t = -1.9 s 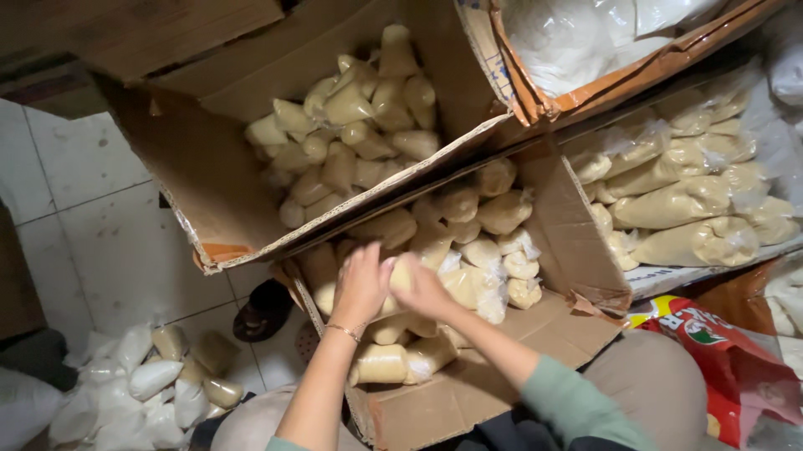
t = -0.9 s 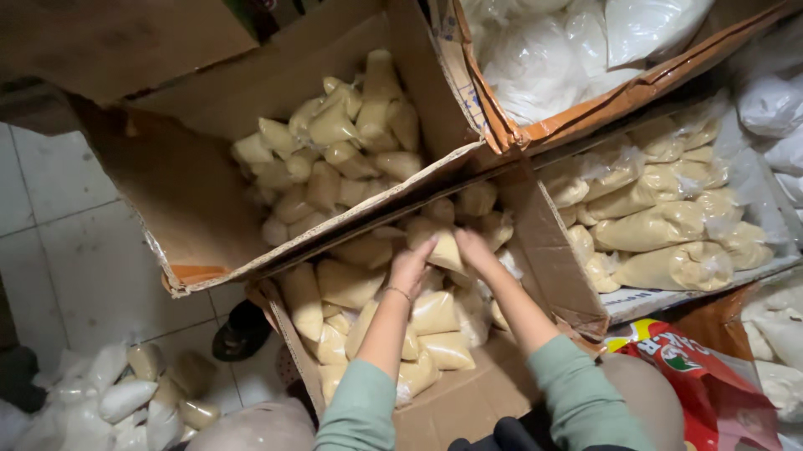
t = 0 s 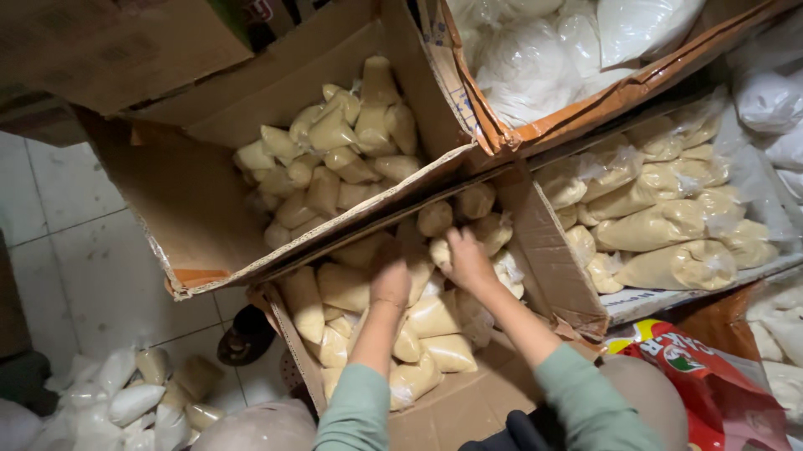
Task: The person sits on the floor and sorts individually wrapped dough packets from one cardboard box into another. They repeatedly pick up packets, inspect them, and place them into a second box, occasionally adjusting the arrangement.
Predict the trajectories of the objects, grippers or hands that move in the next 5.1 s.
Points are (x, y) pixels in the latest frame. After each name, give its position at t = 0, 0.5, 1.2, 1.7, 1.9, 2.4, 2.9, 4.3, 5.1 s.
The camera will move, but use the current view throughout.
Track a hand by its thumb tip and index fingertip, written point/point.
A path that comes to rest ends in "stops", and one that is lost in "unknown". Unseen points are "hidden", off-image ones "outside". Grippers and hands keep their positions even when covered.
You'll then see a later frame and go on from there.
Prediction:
knotted beige dough packet: (443, 253) (445, 251) (460, 246) (463, 252) stops
knotted beige dough packet: (360, 251) (367, 252) (376, 260) (367, 255) (367, 255) (367, 255) (373, 252) hidden (356, 276)
beige dough packet: (433, 314) (433, 314) (433, 314) (449, 302) (456, 292) (444, 313) (435, 315) stops
left hand: (405, 256)/(403, 238) (381, 279)/(370, 275) (366, 298)/(367, 269) (468, 291)/(440, 280) (479, 279)/(458, 282) (443, 287)/(440, 269) (371, 268)/(366, 245) (392, 272)/(393, 263) (374, 274)/(370, 276)
right hand: (444, 264)/(449, 237) (464, 250)/(459, 236) (453, 261)/(442, 244) (466, 321)/(453, 274) (461, 310)/(462, 263) (471, 280)/(461, 258) (477, 266)/(471, 254) (402, 304)/(396, 300) (425, 251)/(425, 249)

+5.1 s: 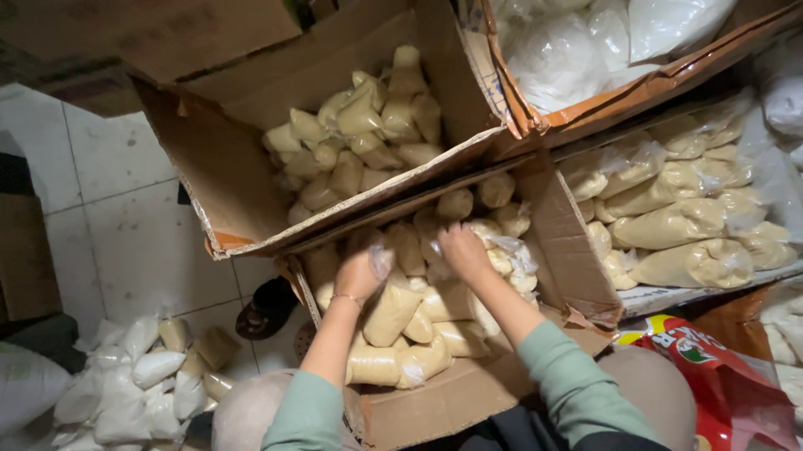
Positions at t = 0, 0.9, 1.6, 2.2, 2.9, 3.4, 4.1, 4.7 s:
knotted beige dough packet: (483, 233) (483, 233) (483, 233) (483, 233) (483, 233) (483, 233) (476, 243) (498, 225)
knotted beige dough packet: (375, 259) (421, 266) (430, 278) (486, 304) (491, 254) (486, 258) (485, 269) (489, 264)
knotted beige dough packet: hidden (495, 265) (484, 283) (533, 265) (527, 250) (531, 255) stops
left hand: (393, 257)/(388, 259) (434, 271)/(423, 254) (437, 284)/(433, 262) (491, 309)/(485, 282) (522, 301)/(519, 263) (448, 244)/(434, 241) (453, 231)/(443, 238) (491, 231)/(497, 217)
right hand: (443, 238)/(444, 236) (452, 275)/(464, 271) (494, 276)/(506, 294) (539, 254)/(529, 260) (516, 257)/(521, 256) (505, 297)/(515, 270) (490, 259)/(490, 254) (488, 255)/(498, 252)

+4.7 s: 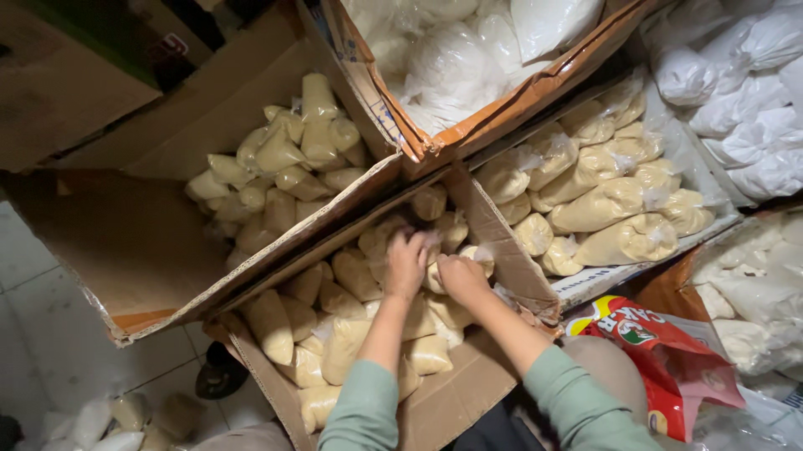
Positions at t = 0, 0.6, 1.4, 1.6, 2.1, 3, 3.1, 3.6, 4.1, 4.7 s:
knotted beige dough packet: (477, 261) (477, 261) (470, 259) (464, 260) (460, 249) (465, 257) stops
knotted beige dough packet: (466, 306) (466, 306) (466, 306) (466, 306) (466, 306) (453, 310) (452, 313) (487, 291) stops
left hand: (429, 245)/(432, 230) (437, 257)/(426, 230) (433, 279)/(425, 265) (464, 307)/(459, 289) (439, 283)/(410, 254) (391, 316)/(388, 302) (376, 319)/(373, 307) (358, 354)/(352, 314) (356, 350)/(354, 329) (342, 387)/(335, 352)
right hand: (433, 268)/(442, 263) (439, 286)/(433, 270) (464, 258)/(464, 244) (460, 263)/(461, 251) (449, 263)/(449, 255) (472, 309)/(469, 292) (470, 309)/(466, 295) (471, 287)/(471, 280) (426, 295)/(432, 288) (336, 267)/(336, 256)

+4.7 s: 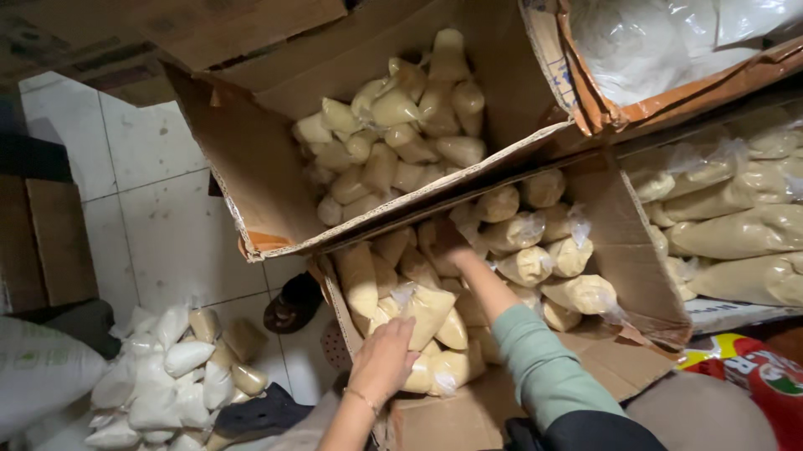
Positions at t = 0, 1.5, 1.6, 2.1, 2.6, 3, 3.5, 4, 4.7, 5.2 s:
plump beige dough packet: (424, 314) (425, 319) (430, 322) (440, 319) (433, 319) (425, 313) stops
long beige dough packet: hidden (519, 323) (519, 323) (531, 308) (530, 312) stops
left hand: (416, 357)/(413, 321) (418, 326)/(413, 293) (426, 323)/(422, 298) (438, 319)/(435, 297) (421, 305)/(415, 293) (409, 298)/(405, 286) (402, 310)/(403, 290) stops
right hand: (422, 238)/(423, 227) (463, 270)/(470, 244) (485, 274)/(493, 244) (545, 309)/(537, 283) (480, 278)/(480, 272) (425, 244)/(424, 226) (423, 236)/(422, 226) (428, 248)/(428, 239) (425, 243)/(420, 223) (418, 232)/(419, 218)

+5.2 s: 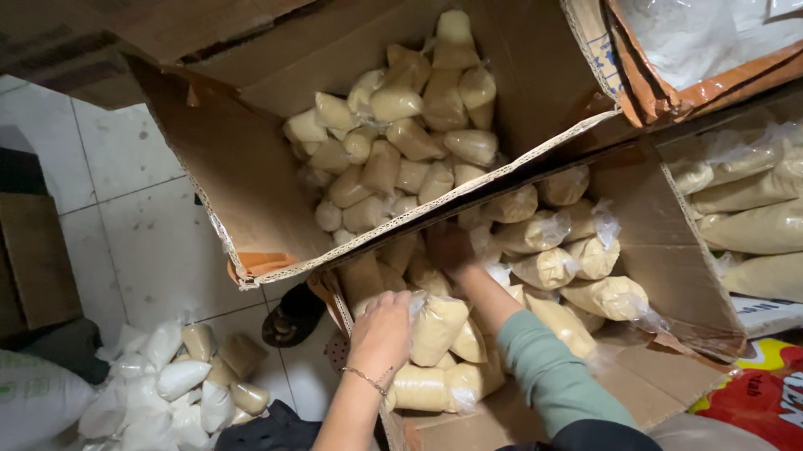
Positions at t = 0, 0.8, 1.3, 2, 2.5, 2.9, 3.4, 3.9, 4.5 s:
plump beige dough packet: (437, 327) (436, 326) (445, 319) (452, 319) (454, 320) (451, 317) (447, 311) (447, 305) (455, 322)
oblong beige dough packet: hidden (427, 271) (427, 268) (478, 281) (450, 267) (446, 265) (444, 263) (450, 265) (450, 265)
left hand: (411, 318)/(408, 301) (404, 309)/(404, 299) (438, 335)/(442, 295) (448, 343)/(448, 324) (446, 347)/(448, 323) (442, 334)/(445, 319) (455, 330)/(439, 301) (452, 312)/(434, 290) (433, 256)/(425, 263)
right hand: (423, 234)/(423, 219) (432, 289)/(439, 259) (426, 282)/(429, 240) (471, 253)/(462, 264) (442, 283)/(459, 280) (440, 272)/(443, 261) (435, 266)/(436, 250) (493, 298)/(495, 279) (492, 247)/(491, 228)

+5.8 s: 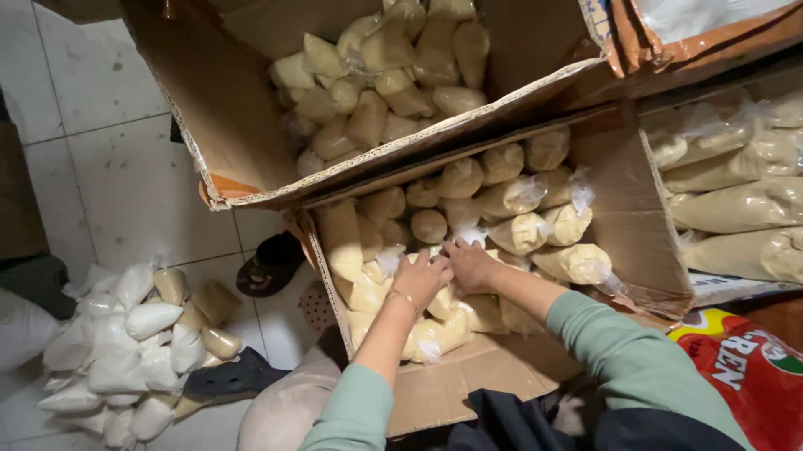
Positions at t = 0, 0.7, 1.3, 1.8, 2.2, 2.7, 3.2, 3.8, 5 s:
plump beige dough packet: (434, 291) (435, 265) (421, 205) (426, 238) (436, 231) (476, 207) stops
beige dough packet: (468, 266) (471, 246) (472, 213) (466, 217) hidden hidden hidden hidden hidden
left hand: (437, 281)/(444, 273) (427, 284)/(423, 252) (430, 217)/(425, 212) (422, 224)/(425, 230) (422, 218)/(434, 231) (401, 249)/(403, 247) (424, 275)/(425, 267) (439, 284)/(442, 280) (431, 259)/(431, 252)
right hand: (459, 296)/(441, 260) (474, 250)/(476, 209) (481, 219)/(486, 200) (472, 209)/(469, 198) (450, 260)/(445, 217) (479, 302)/(469, 266) (474, 255)/(479, 227) (467, 246)/(465, 236) (429, 238)/(424, 228)

